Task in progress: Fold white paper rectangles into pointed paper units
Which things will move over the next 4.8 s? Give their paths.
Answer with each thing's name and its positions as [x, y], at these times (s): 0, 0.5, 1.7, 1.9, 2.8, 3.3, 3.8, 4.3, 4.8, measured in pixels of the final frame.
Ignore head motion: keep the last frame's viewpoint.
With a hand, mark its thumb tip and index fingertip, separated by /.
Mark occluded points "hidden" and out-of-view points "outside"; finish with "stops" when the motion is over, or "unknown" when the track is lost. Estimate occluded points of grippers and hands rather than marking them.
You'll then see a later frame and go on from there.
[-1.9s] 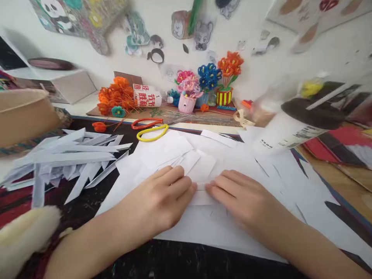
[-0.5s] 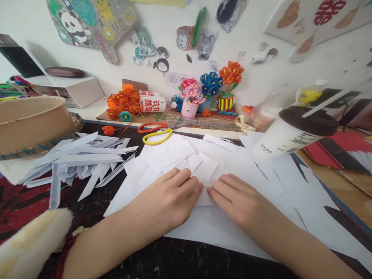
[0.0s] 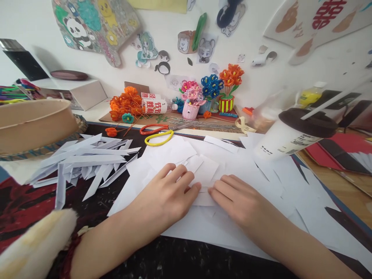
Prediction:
white paper piece with folded edges: [203, 197] [203, 197] [204, 196] [204, 198] [206, 198] [206, 197] [205, 200] [204, 195] [213, 197]
left hand: [192, 189]/[195, 189] [190, 186]/[194, 189] [193, 192]/[197, 191] [191, 195]/[197, 192] [188, 193]/[193, 191] [187, 193]/[193, 192] [183, 192]/[194, 194] [185, 197]/[193, 192] [208, 199]/[197, 204]
right hand: [217, 192]/[220, 208] [218, 192]/[220, 208] [222, 192]/[216, 206] [226, 192]/[215, 203] [241, 189]/[205, 186] [250, 188]/[211, 189] [247, 180]/[231, 193] [217, 197]/[222, 196] [221, 186]/[221, 187]

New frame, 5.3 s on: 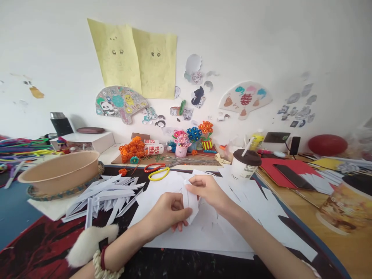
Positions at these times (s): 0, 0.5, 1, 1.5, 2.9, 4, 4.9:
white paper piece with folded edges: [190, 201] [190, 202] [194, 208] [196, 213] stops
left hand: [198, 210]/[187, 215] [193, 193]/[185, 199] [191, 202]/[186, 205] [186, 214]/[189, 214] [187, 213]/[190, 215] [189, 210]/[192, 211] [187, 206]/[196, 211]
right hand: [183, 186]/[187, 191] [189, 194]/[193, 196] [203, 204]/[203, 204] [203, 211]/[202, 210] [208, 214]/[201, 210] [204, 210]/[207, 213] [206, 204]/[201, 209]

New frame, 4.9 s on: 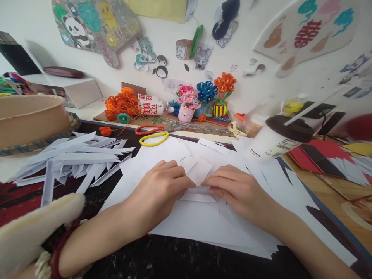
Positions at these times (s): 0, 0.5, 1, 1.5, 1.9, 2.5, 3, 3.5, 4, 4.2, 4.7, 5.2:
left hand: [185, 184]/[196, 191] [180, 186]/[195, 193] [179, 184]/[195, 193] [185, 193]/[193, 199] [187, 194]/[193, 198] [179, 188]/[192, 196] [185, 187]/[188, 197] [184, 190]/[184, 199] [186, 193]/[182, 201] [184, 193]/[185, 197] [181, 190]/[188, 192] [189, 204]/[197, 204]
right hand: [212, 186]/[203, 190] [216, 189]/[203, 193] [220, 187]/[203, 195] [219, 190]/[205, 201] [222, 188]/[206, 201] [213, 194]/[209, 206] [213, 193]/[209, 205] [212, 196]/[212, 208] [213, 200]/[211, 210] [214, 201]/[209, 209] [220, 199]/[209, 206] [226, 197]/[204, 200]

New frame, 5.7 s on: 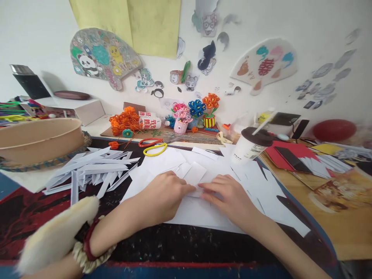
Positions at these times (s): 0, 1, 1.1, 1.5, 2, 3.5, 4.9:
white paper piece with folded edges: [196, 192] [197, 174] [195, 173] [190, 169] [193, 173] [194, 171] [194, 190]
left hand: [182, 194]/[196, 194] [194, 174]/[193, 186] [195, 174]/[195, 185] [191, 174]/[188, 183] [194, 178]/[189, 187] [192, 175]/[189, 185] [187, 186]/[191, 190]
right hand: [202, 195]/[198, 190] [202, 175]/[199, 175] [201, 168]/[201, 179] [191, 153]/[198, 170] [191, 163]/[199, 176] [195, 159]/[193, 165] [212, 201]/[201, 190]

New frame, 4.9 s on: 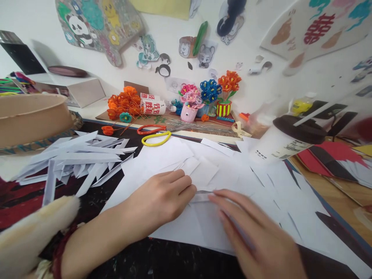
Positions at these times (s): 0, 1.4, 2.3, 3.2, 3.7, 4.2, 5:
left hand: [192, 193]/[197, 195] [188, 191]/[196, 197] [183, 195]/[195, 198] [186, 201]/[187, 205] [186, 202]/[184, 206] [182, 196]/[186, 197] [162, 178]/[174, 194]
right hand: [227, 216]/[211, 198] [221, 198]/[207, 196] [223, 198]/[207, 198] [220, 201]/[209, 202] [221, 200]/[207, 202] [225, 198]/[207, 200] [224, 196]/[209, 205]

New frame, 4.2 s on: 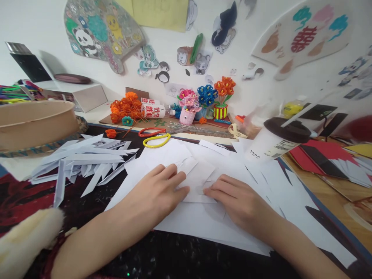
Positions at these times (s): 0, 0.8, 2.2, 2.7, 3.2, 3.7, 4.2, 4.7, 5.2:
white paper piece with folded edges: [196, 197] [196, 195] [195, 176] stops
left hand: [182, 193]/[185, 194] [163, 177]/[173, 191] [196, 173]/[193, 175] [195, 168]/[193, 172] [200, 169]/[194, 175] [194, 165]/[188, 175] [189, 175]/[191, 177] [181, 173]/[188, 177] [192, 172]/[189, 176]
right hand: [220, 193]/[204, 196] [219, 191]/[206, 201] [195, 178]/[197, 177] [197, 178]/[203, 177] [200, 175]/[205, 178] [197, 171]/[202, 174] [198, 175]/[200, 177] stops

